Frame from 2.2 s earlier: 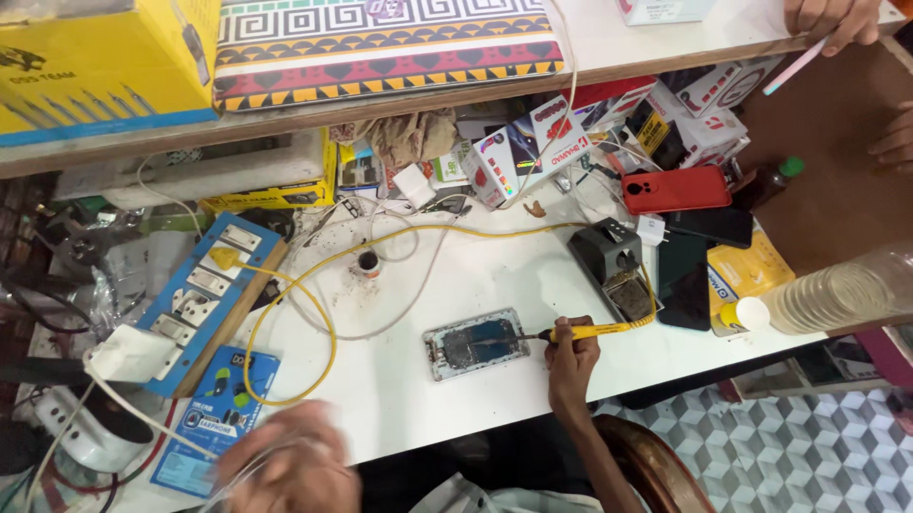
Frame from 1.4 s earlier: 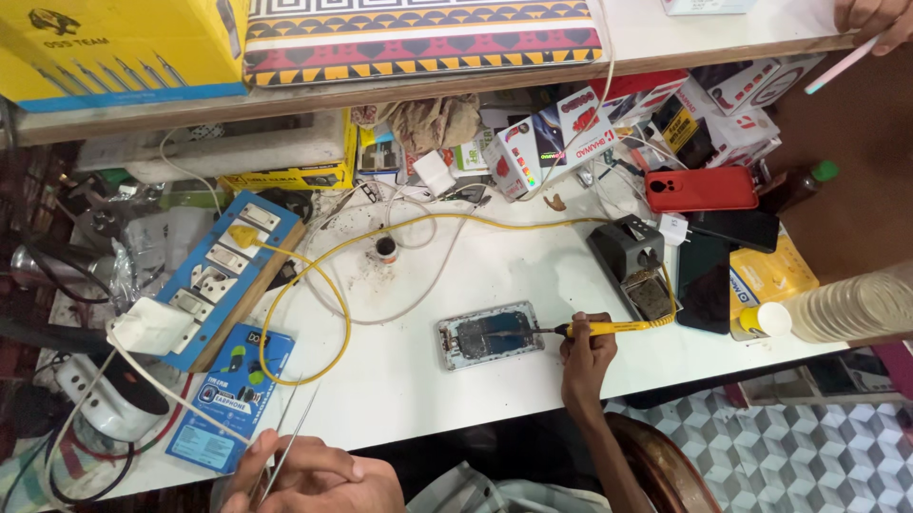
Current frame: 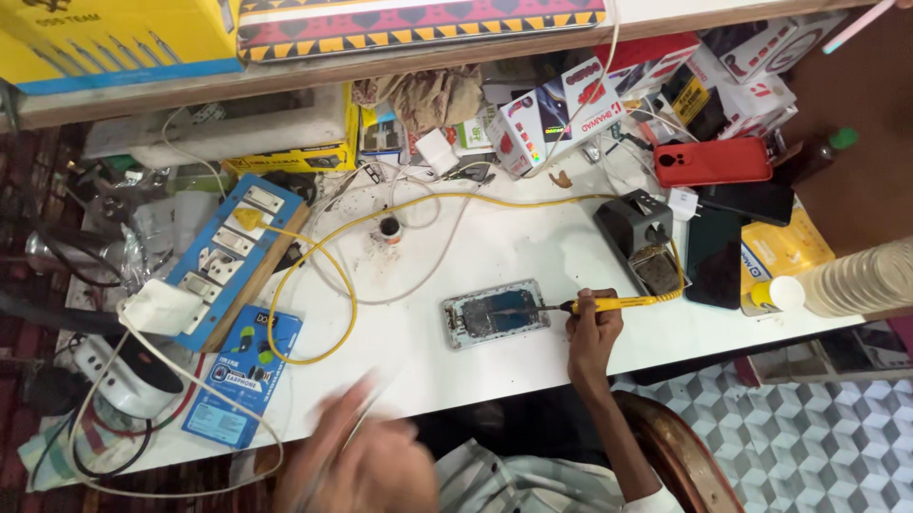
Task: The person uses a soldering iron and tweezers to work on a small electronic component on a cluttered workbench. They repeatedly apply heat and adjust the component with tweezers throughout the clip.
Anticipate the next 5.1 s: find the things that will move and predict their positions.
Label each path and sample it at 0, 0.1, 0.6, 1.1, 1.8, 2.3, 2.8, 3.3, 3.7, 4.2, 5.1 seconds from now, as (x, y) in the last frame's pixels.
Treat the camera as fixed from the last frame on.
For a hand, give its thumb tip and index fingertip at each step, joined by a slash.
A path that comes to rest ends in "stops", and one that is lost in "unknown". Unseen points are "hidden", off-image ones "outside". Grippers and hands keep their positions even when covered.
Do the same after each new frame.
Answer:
metal tweezers: (340, 445) (388, 362) (451, 319) (449, 315) (459, 315) (458, 321) (459, 324) (460, 321) (460, 324) (458, 326) (458, 332)
left hand: (376, 416)/(396, 377) (392, 343)/(393, 335) (466, 315)/(472, 321) (460, 316)/(467, 324) (473, 310)/(477, 318) (466, 311)/(471, 322) (475, 318)/(472, 324) (468, 319)/(472, 324) stops

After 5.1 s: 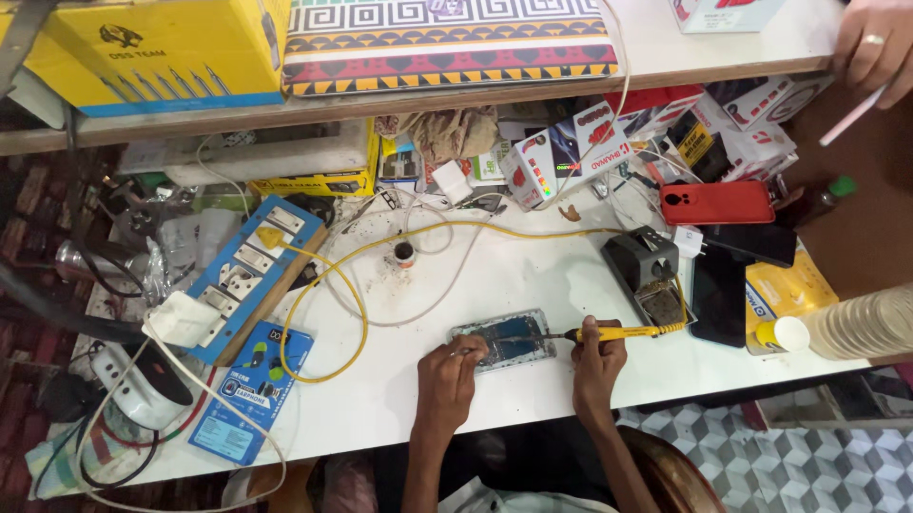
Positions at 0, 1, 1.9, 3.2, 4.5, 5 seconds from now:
metal tweezers: (465, 353) (460, 348) (454, 347) (458, 346) (463, 350) (398, 374)
left hand: (475, 344)/(481, 350) (469, 339)/(479, 344) (468, 337)/(478, 347) (465, 341)/(468, 345) (473, 346)/(483, 349) (395, 356)/(405, 347)

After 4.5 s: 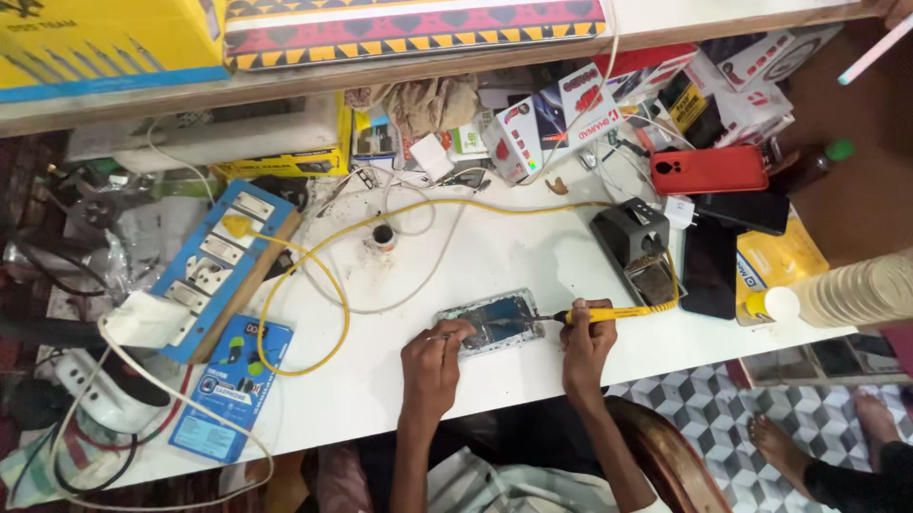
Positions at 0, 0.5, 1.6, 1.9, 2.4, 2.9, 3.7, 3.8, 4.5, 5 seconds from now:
metal tweezers: (447, 336) (379, 362) (478, 343) (543, 390) (688, 497) (627, 396) (437, 327) (436, 327) (442, 319) (441, 315)
left hand: (457, 332)/(467, 335) (375, 345)/(387, 334) (484, 323)/(500, 302) (677, 425)/(692, 437) (744, 446)/(745, 440) (628, 406)/(647, 393) (443, 322)/(460, 310) (442, 319)/(457, 301) (453, 312)/(459, 310) (448, 312)/(454, 320)

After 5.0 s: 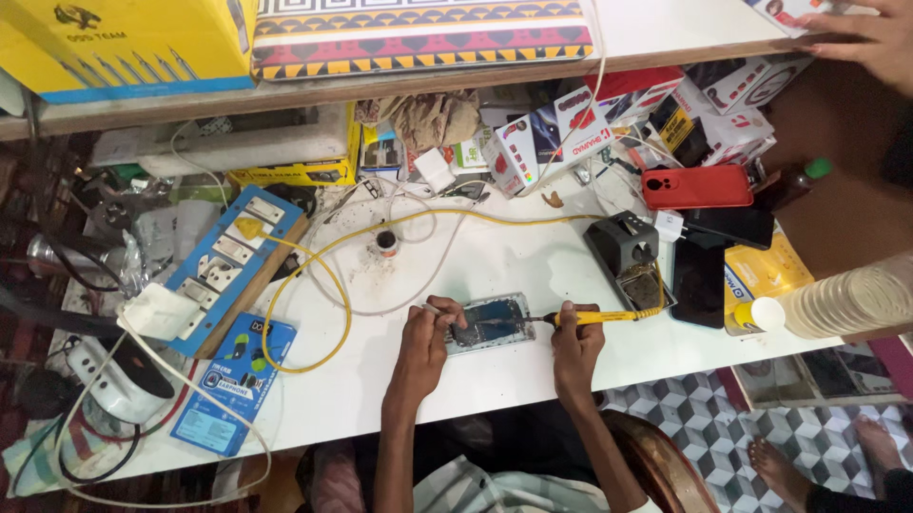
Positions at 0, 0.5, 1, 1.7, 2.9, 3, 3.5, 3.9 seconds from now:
left hand: (448, 312)/(455, 321) (452, 304)/(465, 306) (448, 308)/(458, 307) (456, 300)/(470, 308) (455, 325)/(457, 337) (459, 329)/(457, 341) (454, 323)/(458, 333) (448, 328)/(456, 335)

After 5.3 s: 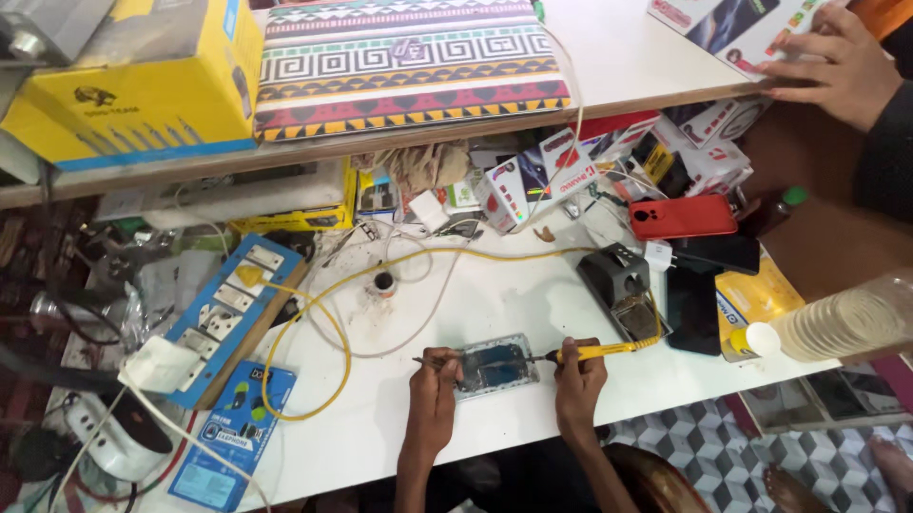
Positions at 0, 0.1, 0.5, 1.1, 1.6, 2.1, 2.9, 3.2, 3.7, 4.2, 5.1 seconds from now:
metal tweezers: (438, 363) (436, 364) (508, 370) (448, 367) (401, 365) (439, 368) stops
left hand: (451, 363)/(457, 364) (452, 359)/(458, 360) (499, 350)/(514, 327) (693, 435)/(709, 425) (414, 364)/(425, 354) (446, 365)/(462, 370) (452, 366)/(462, 375) (448, 362)/(457, 369) (445, 362)/(457, 359) (445, 363)/(449, 371) (441, 364)/(450, 370)

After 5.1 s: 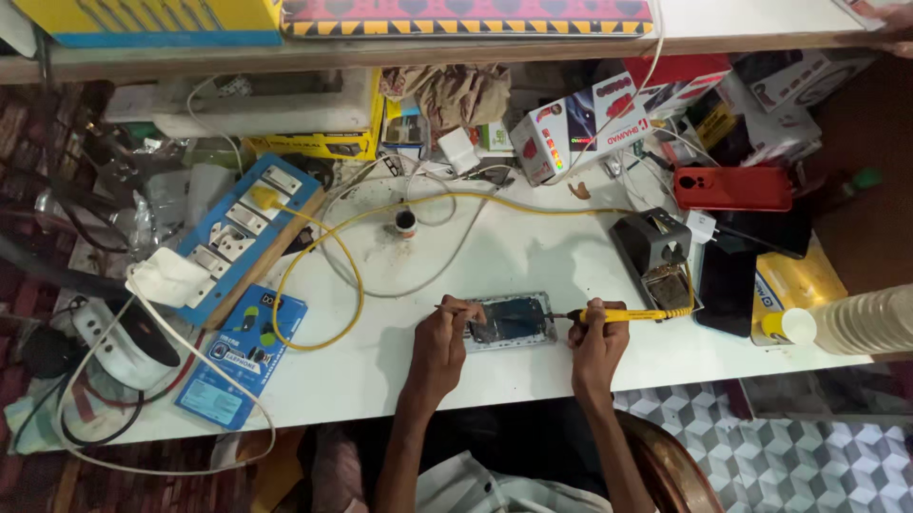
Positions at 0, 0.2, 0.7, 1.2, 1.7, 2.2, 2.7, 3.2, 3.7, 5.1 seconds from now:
yellow soldering iron: (606, 315) (604, 312) (601, 312) (601, 313) (603, 314) (605, 313) (603, 313) (612, 317) (619, 315) (635, 312)
metal tweezers: (459, 312) (456, 311) (455, 312) (452, 313) (457, 314) (460, 313) (457, 314) (453, 312) (399, 313) (455, 275)
left hand: (462, 309)/(470, 316) (461, 308)/(470, 313) (459, 310)/(469, 314) (457, 312)/(466, 316) (459, 312)/(467, 313) (465, 316)/(467, 315) (465, 308)/(476, 317) (459, 308)/(469, 313) (411, 309)/(426, 319) (470, 279)/(453, 270)
right hand: (596, 301)/(588, 310) (595, 300)/(588, 311) (590, 298)/(582, 314) (594, 299)/(584, 309) (594, 301)/(586, 313) (592, 300)/(584, 314) (595, 297)/(586, 311) (606, 303)/(595, 311) (612, 299)/(602, 309) (632, 295)/(622, 303)

